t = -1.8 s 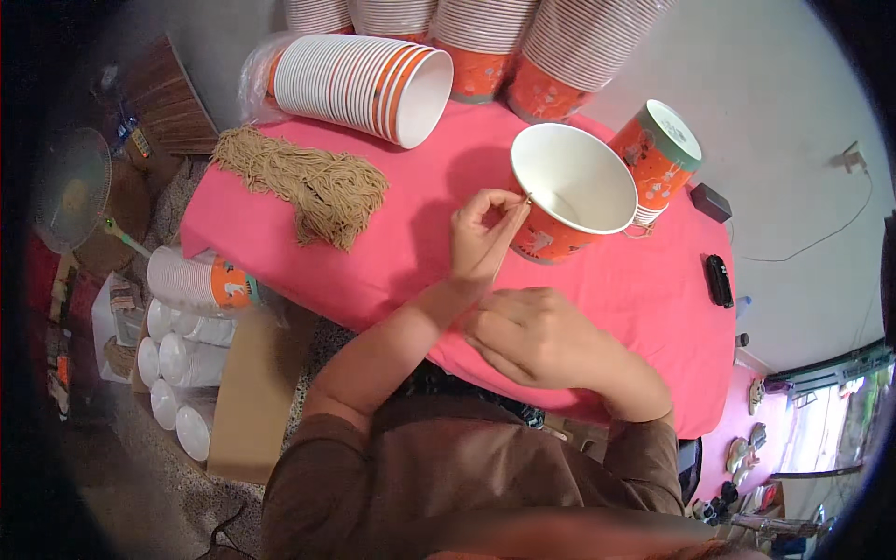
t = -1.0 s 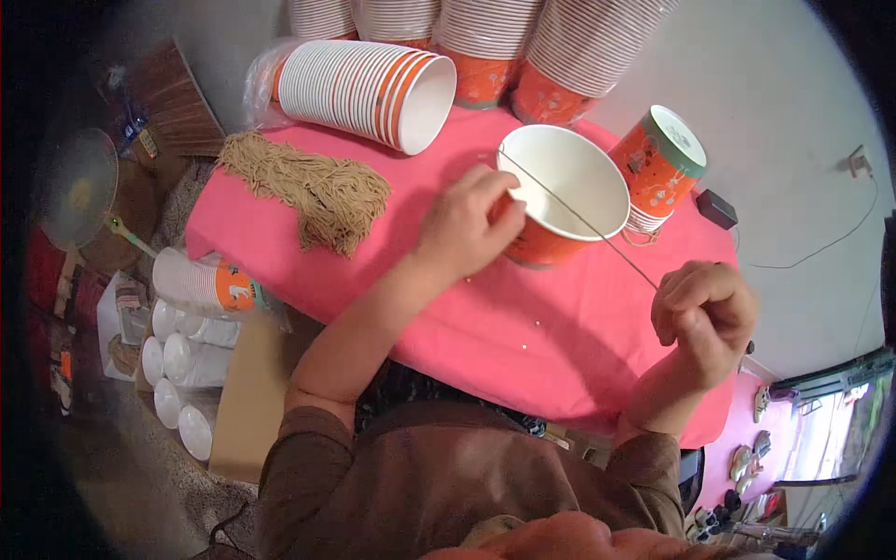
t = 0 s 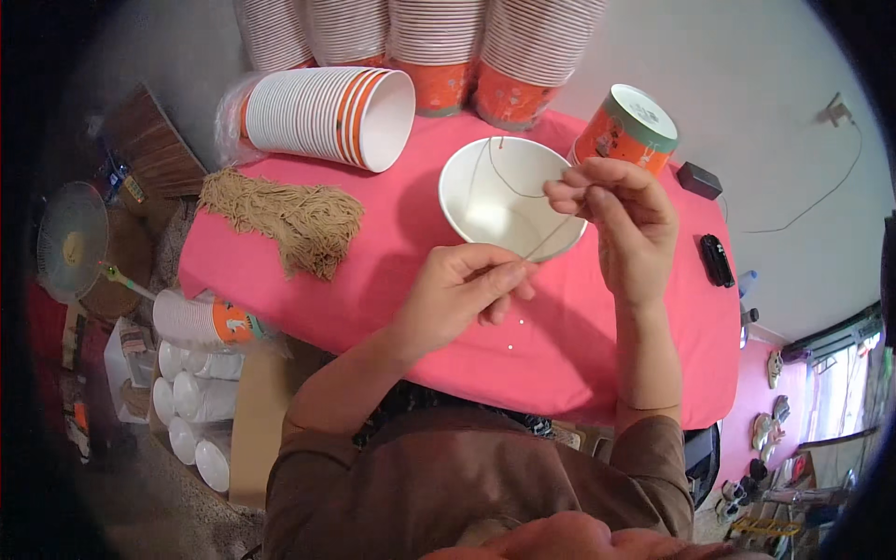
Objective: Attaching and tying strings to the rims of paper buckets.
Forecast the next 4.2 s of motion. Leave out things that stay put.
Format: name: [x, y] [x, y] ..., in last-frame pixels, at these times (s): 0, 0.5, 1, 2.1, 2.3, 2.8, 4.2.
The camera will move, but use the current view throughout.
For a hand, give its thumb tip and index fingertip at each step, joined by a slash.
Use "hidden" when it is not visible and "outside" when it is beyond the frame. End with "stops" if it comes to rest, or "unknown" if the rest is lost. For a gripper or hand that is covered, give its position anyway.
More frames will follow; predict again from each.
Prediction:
piece of brown twine: [539, 196] [478, 193] [489, 209] [507, 174] [509, 189] [480, 154] [510, 205]
left hand: [516, 266]/[535, 274] [478, 269]/[480, 265] [502, 262]/[505, 242] [515, 232]/[514, 236] [494, 248]/[495, 241] [471, 199]/[481, 189] [461, 272]/[473, 262]
right hand: [600, 188]/[587, 164] [492, 292]/[477, 235] [556, 240]/[556, 229] [538, 239]/[542, 232] [543, 233]/[543, 233] [540, 193]/[546, 183] [528, 266]/[526, 256]

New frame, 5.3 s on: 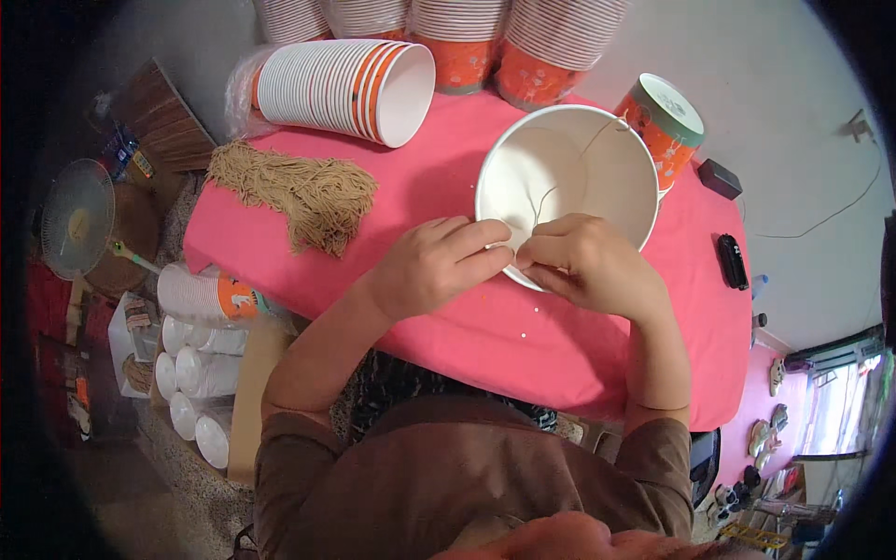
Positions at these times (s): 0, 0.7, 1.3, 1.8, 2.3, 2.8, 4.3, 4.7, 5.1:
orange paper bucket: [563, 189] [559, 184] [562, 180] [558, 190] [532, 217] stops
piece of brown twine: [549, 193] [584, 162] [597, 166] [485, 204] [486, 215] [499, 192] [515, 201] [510, 205] [502, 195]
left hand: [488, 271]/[504, 252] [513, 226]/[507, 206] [520, 217]/[515, 215] [402, 168]/[413, 166] [467, 174]/[475, 135] [482, 193]/[489, 195] [495, 206]/[505, 195] [493, 209]/[506, 203] [499, 202]/[497, 193]
right hand: [535, 273]/[533, 262] [552, 252]/[542, 228] [541, 241]/[535, 221] [548, 246]/[546, 214] [518, 204]/[509, 165] [528, 187]/[537, 185] [540, 201]/[550, 189] [516, 195]/[525, 182] [505, 189]/[524, 195]

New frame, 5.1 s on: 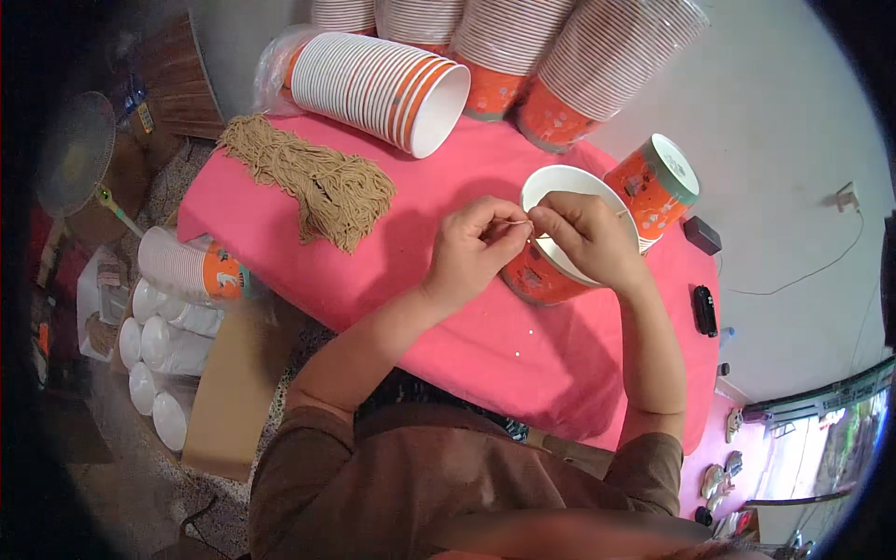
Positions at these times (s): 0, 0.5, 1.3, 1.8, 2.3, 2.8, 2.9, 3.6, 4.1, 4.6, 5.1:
orange paper bucket: [560, 252] [560, 252] [560, 252] [560, 252] [560, 252] [560, 252] [560, 252] [556, 256] [575, 262] [572, 262] [582, 251]
piece of brown twine: [526, 223] [538, 225] [535, 220] [541, 219] [543, 221] [539, 218] [535, 220] [549, 205] [568, 205] [592, 246] [603, 232]
left hand: [520, 228]/[521, 220] [516, 219]/[516, 221] [516, 222]/[523, 224] [514, 226]/[523, 228] [508, 238]/[516, 240] [532, 230]/[527, 221] [525, 228]/[520, 222] [512, 230]/[512, 230] [534, 229]/[539, 227] [547, 214]/[571, 209] [537, 182]/[547, 175]
right hand: [534, 218]/[546, 226] [538, 221]/[541, 212] [549, 214]/[547, 209] [561, 209]/[561, 209] [567, 201]/[567, 204] [551, 225]/[553, 215] [548, 230]/[550, 221] [586, 192]/[589, 184] [621, 172]/[619, 170] [631, 264]/[632, 262] [628, 319]/[637, 282]

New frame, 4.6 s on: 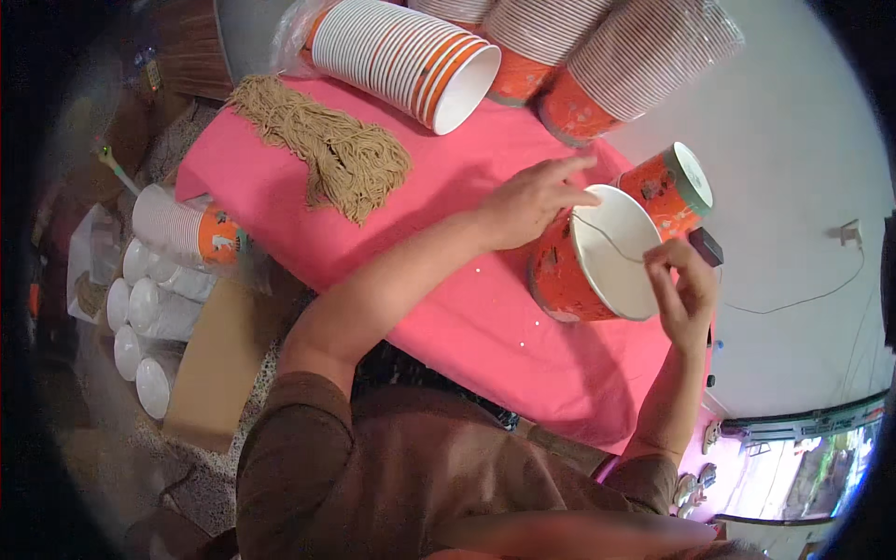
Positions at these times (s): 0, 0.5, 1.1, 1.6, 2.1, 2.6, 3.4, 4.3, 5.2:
orange paper bucket: [591, 258] [603, 247] [653, 176] [709, 147] [699, 163] [675, 185] stops
piece of brown twine: [613, 244] [634, 233] [626, 245] [628, 240] [629, 236] stops
left hand: [568, 206]/[593, 204] [563, 172]/[573, 167] [513, 172]/[517, 167] [507, 189]/[513, 187] [515, 194]/[521, 195] stops
right hand: [649, 267]/[652, 264] [638, 321]/[652, 285] [734, 187]/[710, 187] [779, 156]/[762, 162] [751, 160]/[736, 173] [729, 183]/[714, 195] [723, 194]/[711, 202] [720, 197]/[714, 202] [715, 197]/[709, 201]

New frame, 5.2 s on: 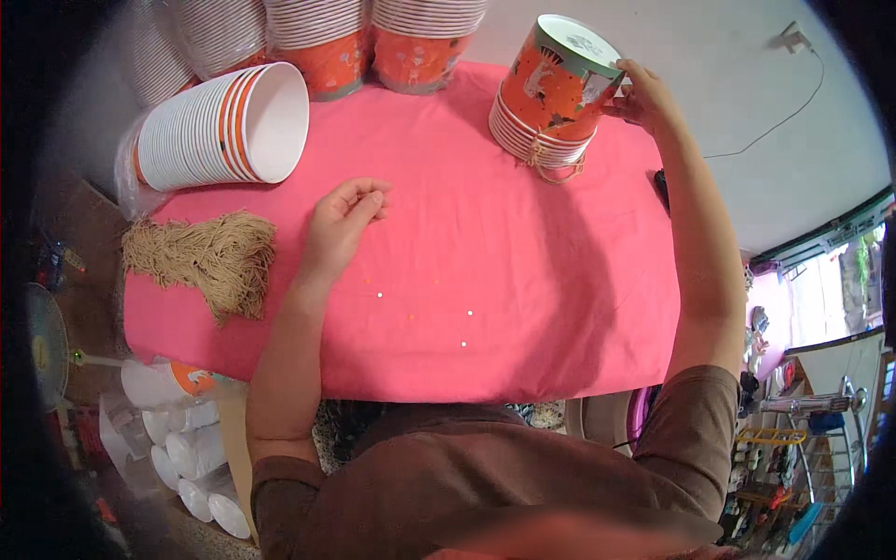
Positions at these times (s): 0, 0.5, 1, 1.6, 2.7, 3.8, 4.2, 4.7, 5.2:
left hand: [376, 195]/[388, 188] [377, 196]/[389, 189] [383, 195]/[394, 187] [265, 169]/[254, 148] [267, 168]/[257, 148] [268, 166]/[265, 147] [272, 165]/[269, 149] [266, 169]/[264, 153] [252, 161]/[243, 141]
right hand: [618, 60]/[616, 68] [617, 60]/[611, 73] [583, 176]/[583, 161] [322, 171]/[330, 127] [549, 145]/[560, 144] [549, 143]/[555, 140] [562, 150]/[563, 146] [517, 182]/[520, 184] [260, 182]/[264, 167]

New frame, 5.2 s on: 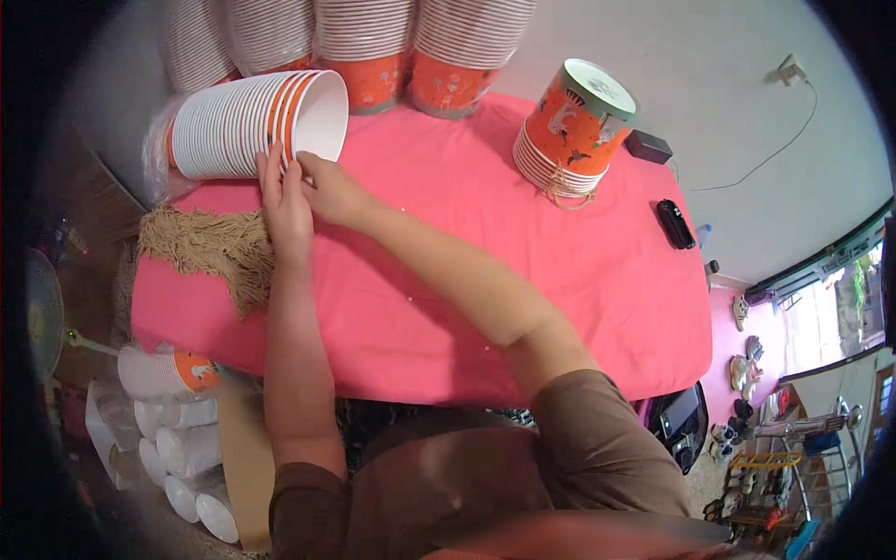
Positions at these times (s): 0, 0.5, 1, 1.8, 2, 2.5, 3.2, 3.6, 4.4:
orange paper bucket: [319, 120] [350, 130] [466, 215] [462, 217] [463, 215] [453, 218] [455, 217] [445, 238] [473, 238]
piece of brown twine: hidden hidden hidden hidden hidden [423, 292] [409, 290] [384, 200] [427, 162]
left hand: [290, 162]/[281, 142] [303, 164]/[290, 140] [254, 191]/[260, 187] [276, 264]/[271, 263] [271, 266]/[269, 256] [409, 306]/[410, 300] [401, 293]/[400, 286] [370, 202]/[375, 193] [412, 169]/[419, 164]
right hand: [293, 184]/[297, 170] [340, 182]/[350, 172] [472, 269]/[471, 256] [453, 294]/[449, 275] [458, 283]/[452, 268] [486, 283]/[467, 253] [486, 283]/[474, 271] [532, 255]/[516, 239] [513, 243]/[508, 233]

